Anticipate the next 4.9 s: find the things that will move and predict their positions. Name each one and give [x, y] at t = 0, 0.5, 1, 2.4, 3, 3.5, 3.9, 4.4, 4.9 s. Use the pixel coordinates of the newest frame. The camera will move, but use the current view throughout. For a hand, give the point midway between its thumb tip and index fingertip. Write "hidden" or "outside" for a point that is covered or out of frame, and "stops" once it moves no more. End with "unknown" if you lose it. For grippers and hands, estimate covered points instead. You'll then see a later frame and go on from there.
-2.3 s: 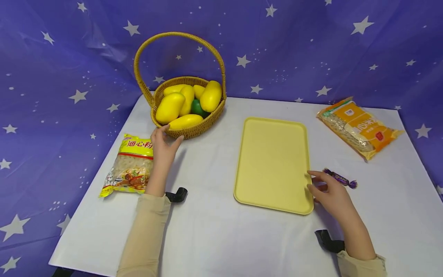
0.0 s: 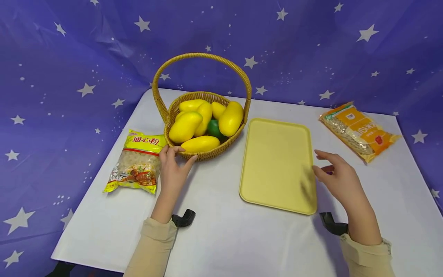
yellow mango: [231, 119] [231, 119] [231, 119] [223, 115] [235, 123] [268, 137] [265, 131] [261, 131] [260, 130]
right hand: [314, 159] [268, 133] [236, 125] [220, 116] [235, 125] [267, 140] [264, 132] [260, 132] [259, 131]

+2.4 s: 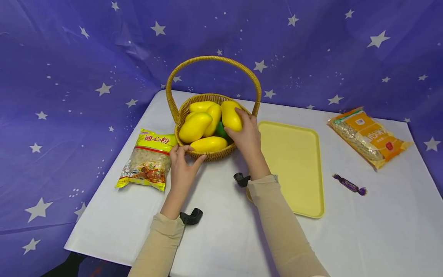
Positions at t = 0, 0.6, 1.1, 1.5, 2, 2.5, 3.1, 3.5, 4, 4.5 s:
yellow mango: [232, 116] [246, 124] [278, 139] [274, 133] [270, 133] stops
right hand: [229, 117] [244, 127] [275, 142] [272, 134] [268, 134] [267, 133] [267, 134] [272, 133] [263, 128] [222, 123]

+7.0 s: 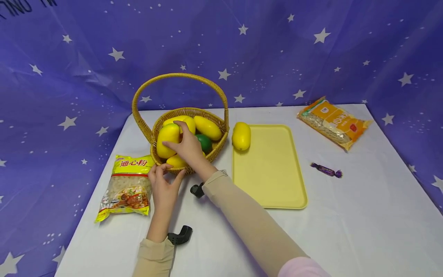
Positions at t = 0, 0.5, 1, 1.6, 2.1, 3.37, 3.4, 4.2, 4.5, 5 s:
yellow mango: [167, 140] [177, 133] [192, 136] [235, 144] [264, 137] stops
right hand: [167, 131] [178, 122] [194, 124] [235, 131] [267, 124] [263, 124] [262, 123] [265, 120] [267, 110] [252, 116]

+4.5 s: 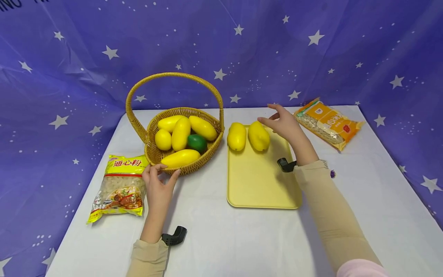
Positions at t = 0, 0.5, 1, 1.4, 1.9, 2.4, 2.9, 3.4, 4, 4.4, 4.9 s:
yellow mango: [202, 128] [202, 128] [202, 128] [202, 128] [196, 123] [195, 122] [193, 125] [191, 124] [190, 121] [193, 122] [219, 139]
right hand: [262, 111] [247, 116] [213, 122] [195, 121] [192, 122] [193, 123] [193, 126] [191, 123] [189, 116] [193, 117] [220, 135]

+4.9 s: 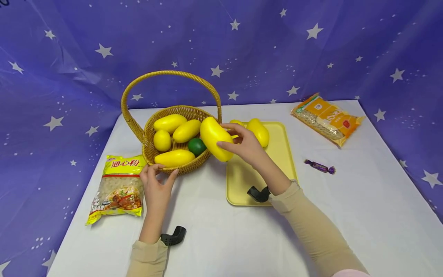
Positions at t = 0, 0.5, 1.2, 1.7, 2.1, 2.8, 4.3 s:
yellow mango: [216, 138] [261, 139] [283, 133] [277, 132] [273, 133] [276, 135] [279, 134]
right hand: [218, 133] [265, 133] [289, 127] [282, 125] [279, 126] [283, 128] [261, 131]

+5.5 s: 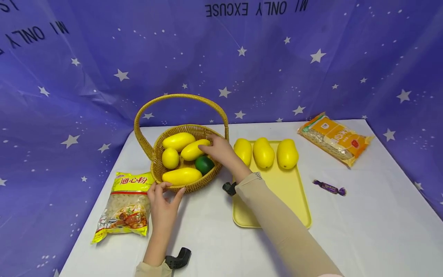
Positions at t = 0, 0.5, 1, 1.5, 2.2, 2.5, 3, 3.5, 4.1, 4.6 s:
yellow mango: [195, 150] [193, 150] [192, 149] [192, 149] [193, 145] [194, 143] [190, 136] [193, 141] [228, 160] [245, 180]
right hand: [202, 141] [199, 140] [196, 141] [194, 142] [195, 139] [195, 136] [192, 129] [196, 135] [234, 156] [250, 175]

